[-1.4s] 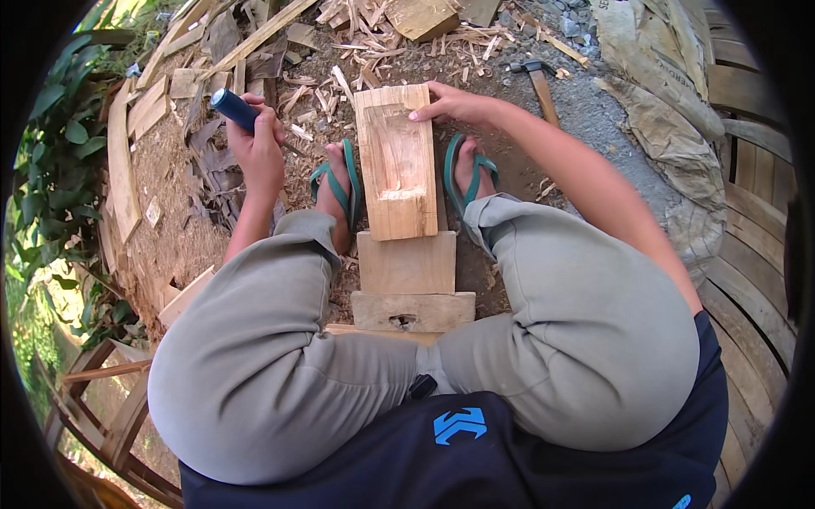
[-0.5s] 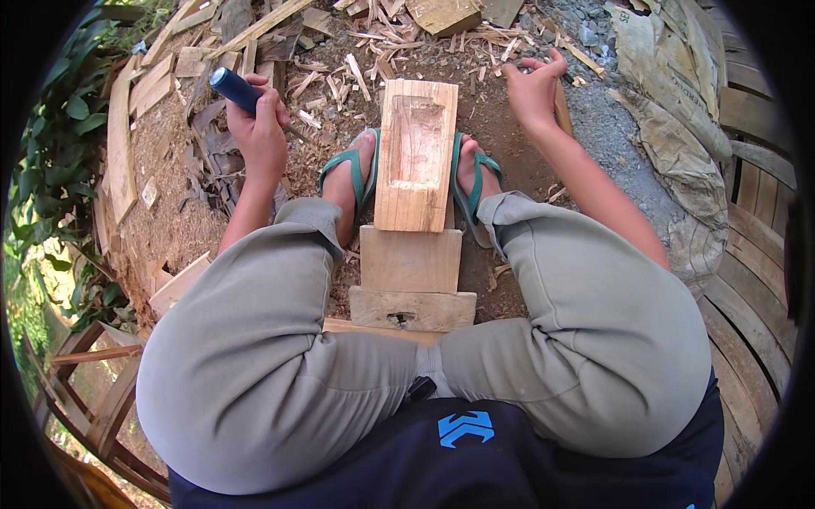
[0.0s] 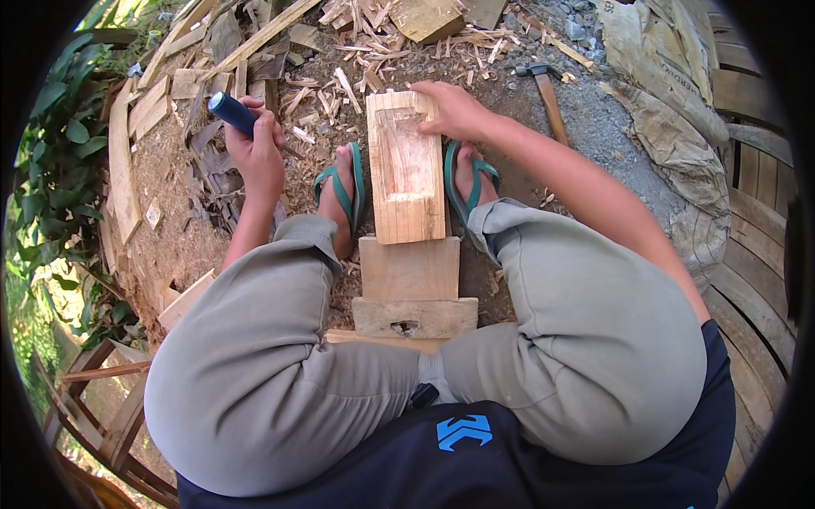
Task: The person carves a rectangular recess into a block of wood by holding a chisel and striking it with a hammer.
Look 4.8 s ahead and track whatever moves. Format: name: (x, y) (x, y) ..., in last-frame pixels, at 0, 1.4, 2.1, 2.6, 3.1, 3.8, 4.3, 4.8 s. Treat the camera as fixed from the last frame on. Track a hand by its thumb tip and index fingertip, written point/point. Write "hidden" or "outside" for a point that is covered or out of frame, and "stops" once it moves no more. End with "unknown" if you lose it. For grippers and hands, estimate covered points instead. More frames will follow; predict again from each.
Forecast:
blue-handled chisel: (256, 125) (27, 251) hidden hidden hidden hidden hidden hidden
right hand: (420, 129)/(414, 87) (700, 192)/(666, 136) (672, 481)/(705, 490) (397, 214)/(426, 160) (389, 229)/(406, 162) (407, 229)/(396, 172) (404, 225)/(395, 176) (406, 234)/(397, 181)

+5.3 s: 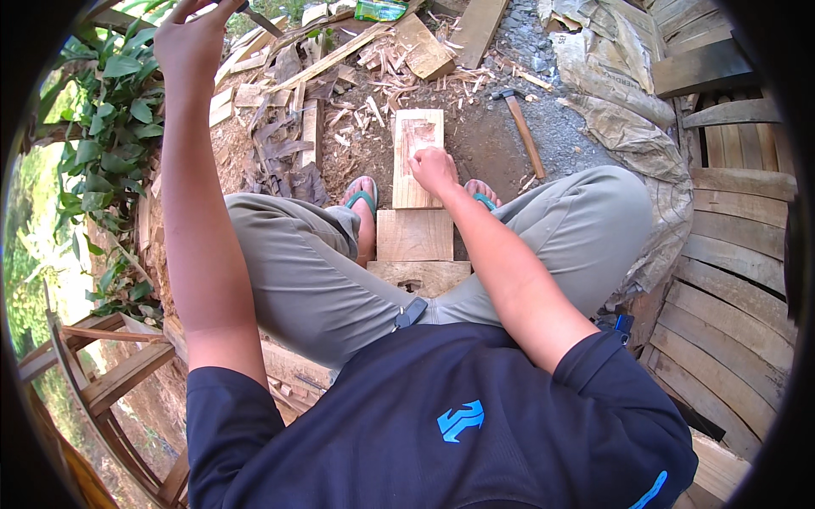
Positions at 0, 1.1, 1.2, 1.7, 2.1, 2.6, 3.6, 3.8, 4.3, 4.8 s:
right hand: (408, 164)/(414, 163) (421, 182)/(442, 137) (427, 165)/(451, 135) (412, 166)/(422, 150) (419, 158)/(415, 155) (419, 161)/(416, 162) (412, 168)/(410, 162) (411, 167)/(410, 164) (435, 134)/(443, 119) (410, 171)/(411, 165)

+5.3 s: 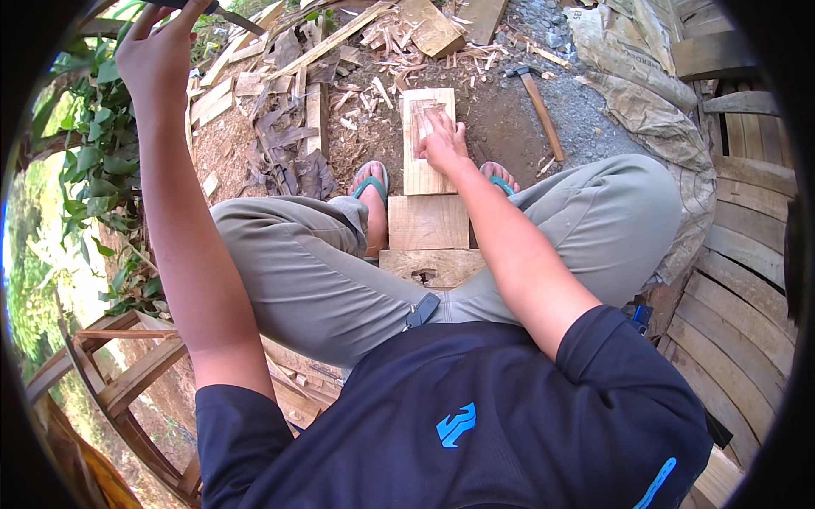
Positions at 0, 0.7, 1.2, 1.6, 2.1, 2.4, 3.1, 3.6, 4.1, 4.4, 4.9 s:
blue-handled chisel: (210, 8) (207, 14) outside (228, 6) (378, 88) (392, 116) (396, 128) (400, 135) (402, 152) (401, 154) (398, 157)
wooden-handled claw hammer: (541, 111) (541, 111) (541, 111) (541, 111) (541, 111) (520, 86) (524, 92) (525, 94) (506, 52) (446, 43) (460, 80)
left hand: outside outside outside outside (388, 100)/(379, 82) (403, 119)/(395, 108) (405, 133)/(400, 122) (408, 143)/(405, 131) (414, 158)/(412, 146) (412, 161)/(410, 149) (409, 167)/(400, 150)
right hand: (425, 157)/(420, 153) (426, 156)/(423, 156) (452, 28)/(455, 8) (621, 63)/(619, 43) (553, 129)/(569, 111) (548, 133)/(557, 122) (541, 133)/(551, 122) (542, 133)/(552, 121) (540, 94)/(546, 97) (498, 98)/(486, 74) (486, 119)/(473, 98)

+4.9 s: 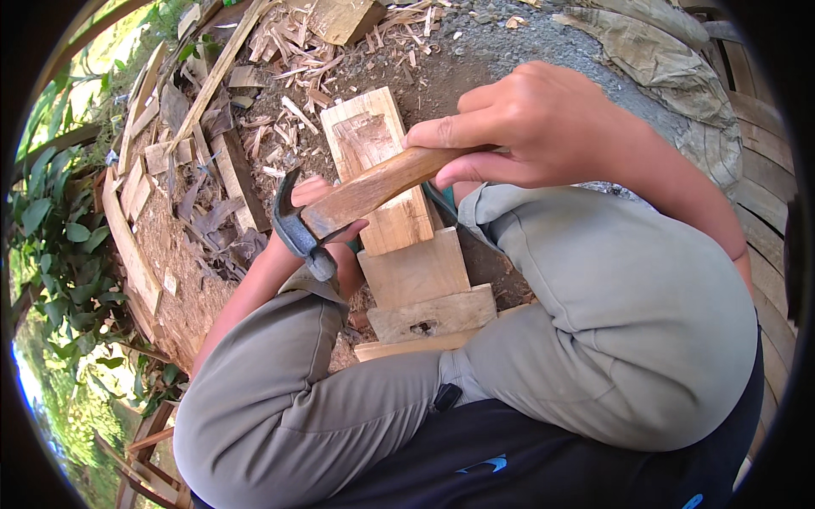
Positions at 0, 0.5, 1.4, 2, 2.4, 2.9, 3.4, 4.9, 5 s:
blue-handled chisel: (343, 229) (340, 240) (334, 137) (358, 122) (357, 125) (321, 150) (291, 135) (347, 120) (354, 115)
wooden-handled claw hammer: (382, 182) (395, 172) (325, 119) (353, 64) (349, 67) (378, 54) (409, 43) hidden hidden
left hand: (363, 221)/(344, 204) (373, 267)/(354, 247) (342, 102)/(320, 95) (376, 94)/(344, 99) (372, 96)/(344, 104) (311, 117)/(297, 133) (291, 96)/(277, 104) (345, 81)/(326, 74) (350, 77)/(331, 68)
right hand: (458, 178)/(423, 136) (464, 181)/(435, 141) (476, 100)/(460, 64) (417, 46)/(426, 52) (413, 43)/(434, 57) (436, 23)/(446, 45) (465, 42)/(465, 35) (409, 24)/(427, 35) (408, 9)/(429, 22)

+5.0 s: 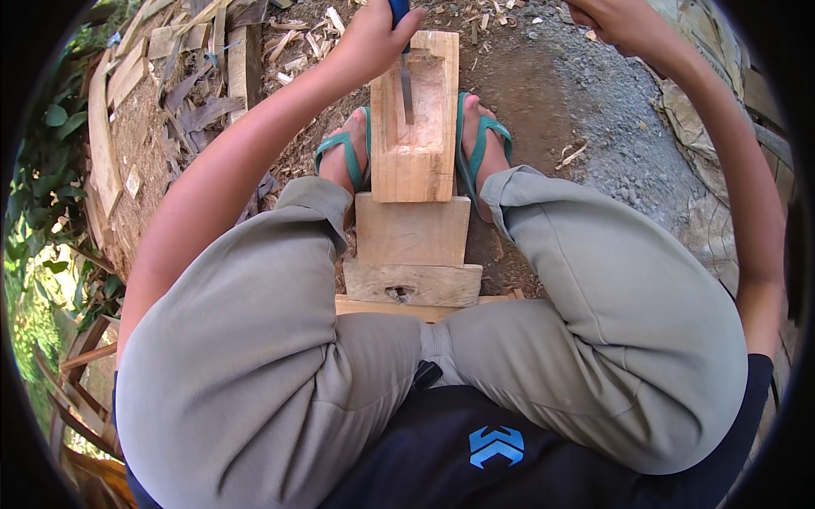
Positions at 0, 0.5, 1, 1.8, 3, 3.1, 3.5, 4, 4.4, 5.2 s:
blue-handled chisel: (404, 51) (409, 56) (405, 59) (404, 60) (409, 60) (411, 61) (408, 63) (409, 64) (406, 67) (341, 22)
left hand: (419, 11)/outside (417, 10)/outside (413, 11)/(389, 3) (412, 16)/(382, 7) (421, 23)/(390, 14) (419, 22)/(388, 18) (417, 24)/(385, 18) (415, 28)/(383, 21) (414, 44)/(386, 28) outside
right hand: outside outside outside outside outside/(531, 1) outside outside outside outside/(523, 0) outside/(545, 1)

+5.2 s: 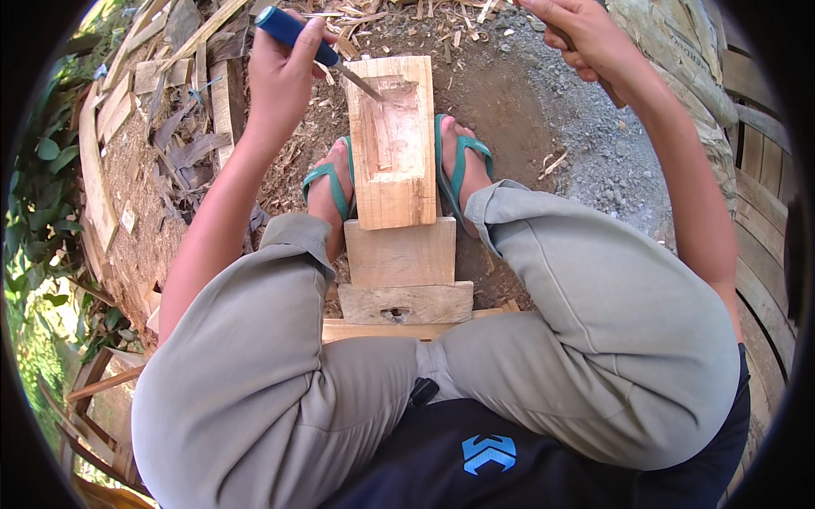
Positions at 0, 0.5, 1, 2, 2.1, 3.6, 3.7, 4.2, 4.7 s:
blue-handled chisel: (322, 52) (331, 57) (334, 55) (356, 42) (356, 35) (355, 45) (352, 37) (361, 37) (382, 35)
wooden-handled claw hammer: (530, 6) (507, 12) (491, 17) (505, 7) (508, 2) outside outside outside outside
left hand: (317, 24)/(309, 22) (333, 32)/(320, 27) (338, 40)/(316, 42) (371, 45)/(361, 28) (374, 44)/(365, 27) (365, 44)/(365, 29) (357, 36)/(357, 25) (373, 44)/(371, 21) (394, 41)/(391, 18)
right hand: outside/(522, 15) (525, 32)/(517, 26) (518, 46)/(512, 39) (529, 39)/(524, 28) (536, 37)/(528, 25) outside outside outside (551, 40)/(563, 39)

